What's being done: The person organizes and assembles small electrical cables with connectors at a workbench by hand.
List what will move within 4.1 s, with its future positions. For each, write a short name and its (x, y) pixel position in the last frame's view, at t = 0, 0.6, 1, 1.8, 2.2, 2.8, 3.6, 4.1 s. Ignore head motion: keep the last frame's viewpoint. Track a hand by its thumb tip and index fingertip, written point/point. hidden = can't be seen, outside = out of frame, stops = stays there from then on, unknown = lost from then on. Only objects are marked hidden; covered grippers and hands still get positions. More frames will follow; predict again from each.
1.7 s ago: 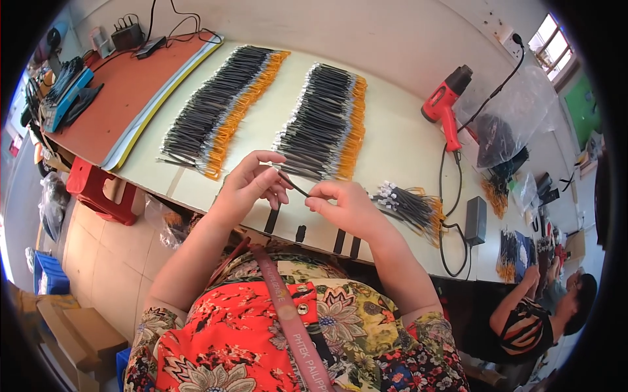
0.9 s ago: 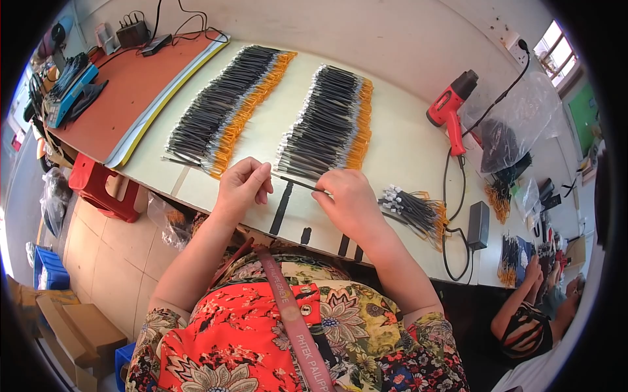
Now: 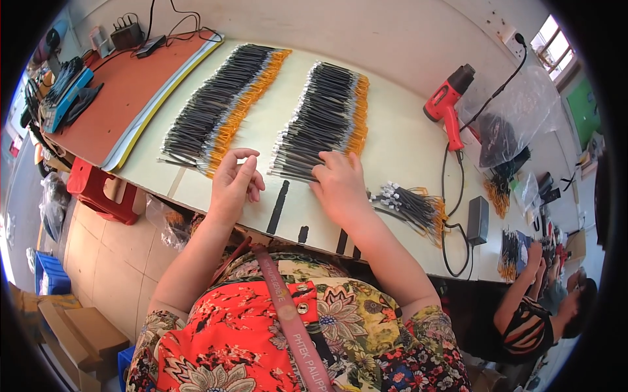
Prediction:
black-sleeved cable with white connector and yellow end: hidden (392, 214) (391, 220) (321, 193) (309, 184) stops
right hand: (318, 181)/(319, 173) (392, 220)/(394, 217) (390, 220)/(392, 219) (328, 202)/(328, 193) (309, 184)/(312, 187) (308, 163)/(309, 165) (407, 195)/(407, 192) (407, 196)/(410, 193)

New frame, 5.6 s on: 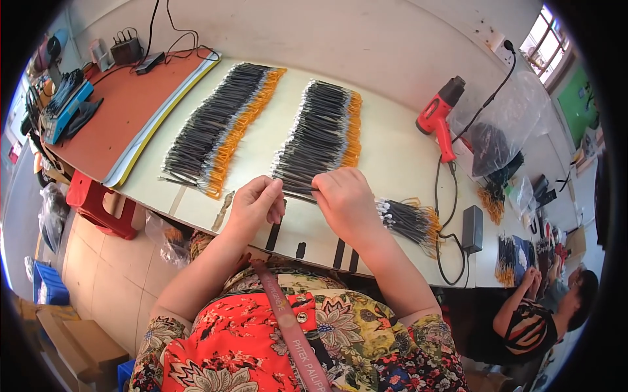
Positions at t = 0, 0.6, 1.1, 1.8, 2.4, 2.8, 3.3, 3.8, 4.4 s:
black-sleeved cable with white connector and yellow end: hidden hidden hidden hidden hidden (411, 207) (427, 174) (314, 200) (311, 199)
left hand: (278, 181)/(280, 195) (265, 180)/(268, 183) (267, 182)/(269, 183) (256, 177)/(260, 170) (259, 177)/(263, 171) (258, 178)/(264, 172) (266, 181)/(272, 175) (287, 189)/(290, 193) (277, 184)/(276, 200)
right hand: (321, 189)/(321, 187) (312, 187)/(311, 183) (309, 188)/(308, 184) (306, 172)/(308, 171) (404, 202)/(401, 203) (403, 196)/(402, 195) (423, 175)/(426, 171) (317, 207)/(318, 200) (312, 204)/(316, 198)

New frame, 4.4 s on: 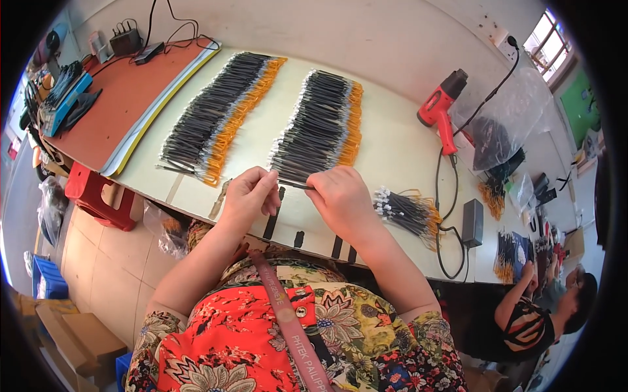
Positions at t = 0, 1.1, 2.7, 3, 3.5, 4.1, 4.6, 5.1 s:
black-sleeved cable with white connector and yellow end: hidden hidden (317, 199) (318, 197) (304, 186) (299, 187) (298, 188) (298, 192)
left hand: (274, 171)/(274, 188) (250, 169)/(256, 169) (285, 178)/(285, 184) (281, 177)/(280, 185) (259, 171)/(261, 174) (263, 178)/(264, 168) (261, 175)/(263, 178) (255, 172)/(256, 166)
right hand: (310, 192)/(314, 186) (367, 182)/(364, 177) (317, 205)/(317, 199) (317, 200)/(322, 194) (308, 190)/(311, 183) (298, 182)/(299, 175) (297, 186)/(298, 177) (299, 189)/(301, 179)

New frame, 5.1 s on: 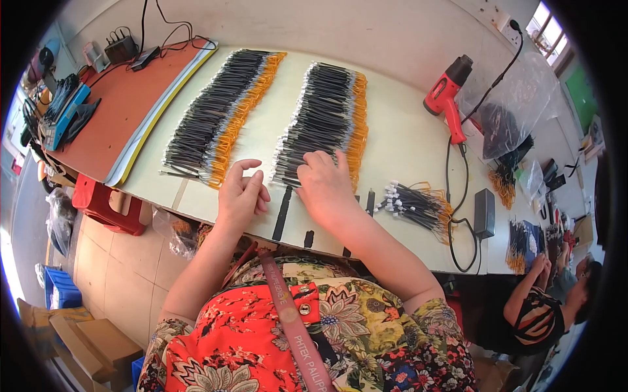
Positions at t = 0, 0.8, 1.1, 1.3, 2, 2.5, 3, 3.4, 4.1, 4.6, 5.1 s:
black-sleeved cable with white connector and yellow end: hidden (419, 189) (403, 182) (349, 192) (320, 195) (309, 193) (310, 197) (310, 197) hidden hidden hidden
black-sleeved cable with white connector and yellow end: hidden hidden hidden hidden hidden hidden hidden (415, 192) (343, 193) (318, 194) (310, 196)
left hand: (260, 172)/(261, 165) (265, 175)/(269, 168) (294, 184)/(298, 169) (310, 186)/(314, 171) (278, 177)/(277, 192) (263, 179)/(262, 195) (254, 177)/(256, 191) (262, 178)/(263, 191) (310, 192)/(314, 179) (277, 176)/(279, 194) (272, 178)/(275, 196)
right hand: (306, 187)/(307, 176) (417, 190)/(418, 189) (404, 187)/(405, 182) (354, 199)/(355, 191) (331, 191)/(332, 192) (318, 195)/(318, 188) (328, 182)/(325, 177) (412, 191)/(410, 190) (348, 195)/(349, 192) (326, 193)/(326, 191) (321, 189)/(319, 191)

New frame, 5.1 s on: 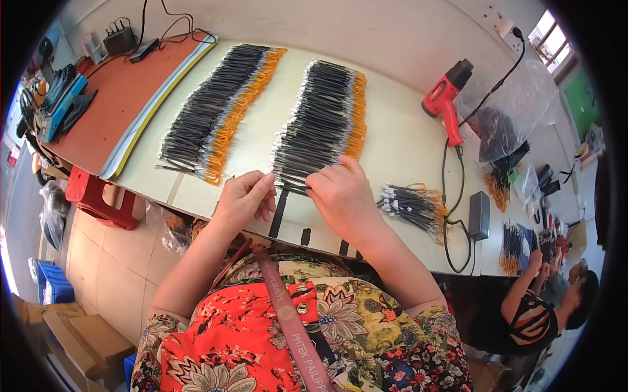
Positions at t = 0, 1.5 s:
left hand: (271, 174)/(273, 193) (257, 171)/(265, 175)
right hand: (320, 187)/(318, 189) (410, 193)/(411, 193)

